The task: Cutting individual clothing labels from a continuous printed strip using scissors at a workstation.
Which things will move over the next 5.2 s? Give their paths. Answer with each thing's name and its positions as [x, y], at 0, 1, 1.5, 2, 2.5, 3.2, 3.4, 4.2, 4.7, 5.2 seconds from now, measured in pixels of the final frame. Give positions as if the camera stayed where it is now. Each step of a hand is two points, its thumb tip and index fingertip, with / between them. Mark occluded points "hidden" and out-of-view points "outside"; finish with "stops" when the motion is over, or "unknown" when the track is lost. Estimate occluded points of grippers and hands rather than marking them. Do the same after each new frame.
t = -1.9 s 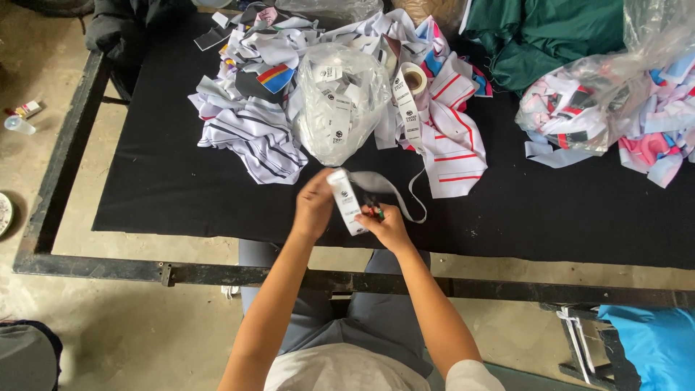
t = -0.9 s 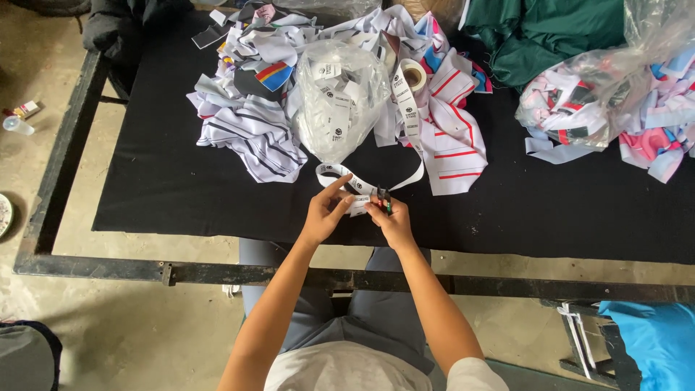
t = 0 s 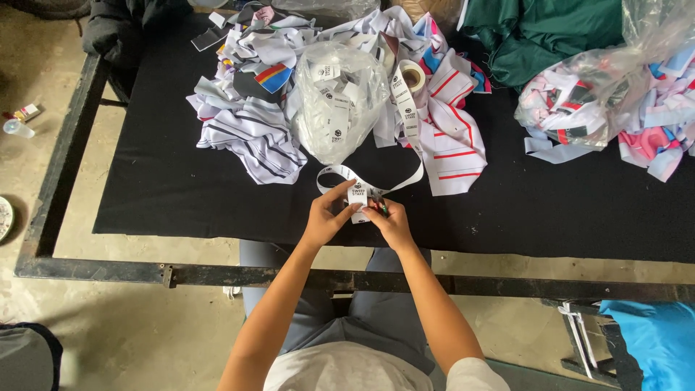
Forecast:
left hand: [358, 206]/[354, 180] [350, 202]/[350, 182] [360, 218]/[367, 199] stops
right hand: [362, 209]/[370, 217] [374, 201]/[380, 203] [371, 209]/[376, 216] stops

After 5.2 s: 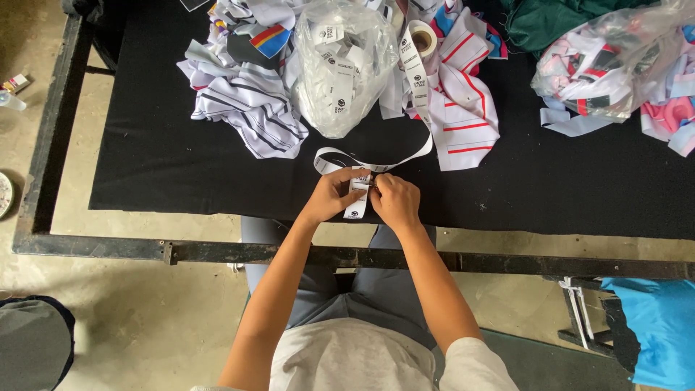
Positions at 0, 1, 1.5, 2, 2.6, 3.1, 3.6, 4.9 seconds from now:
white printed label strip: [354, 167] [355, 167] [355, 167] [352, 163] [351, 164] [352, 164] [340, 165] [354, 166]
small dark thread scissors: [374, 185] [372, 187] [372, 187] [395, 179] [399, 178] [402, 178] [402, 141] [388, 180]
single white clothing label: hidden hidden hidden [357, 190] [369, 185] [370, 182] [365, 153] [341, 96]
left hand: [363, 192]/[370, 173] [364, 195]/[372, 174] [364, 195]/[371, 174] [362, 188]/[359, 160] [365, 186]/[360, 161] [369, 190]/[365, 165] [365, 179]/[365, 178] [378, 198]/[378, 195]
right hand: [376, 185]/[381, 194] [375, 186]/[380, 196] [373, 188]/[379, 194] [379, 178]/[383, 180] [378, 181]/[382, 171] [382, 179]/[386, 170] [381, 138]/[387, 131] [371, 181]/[369, 168]

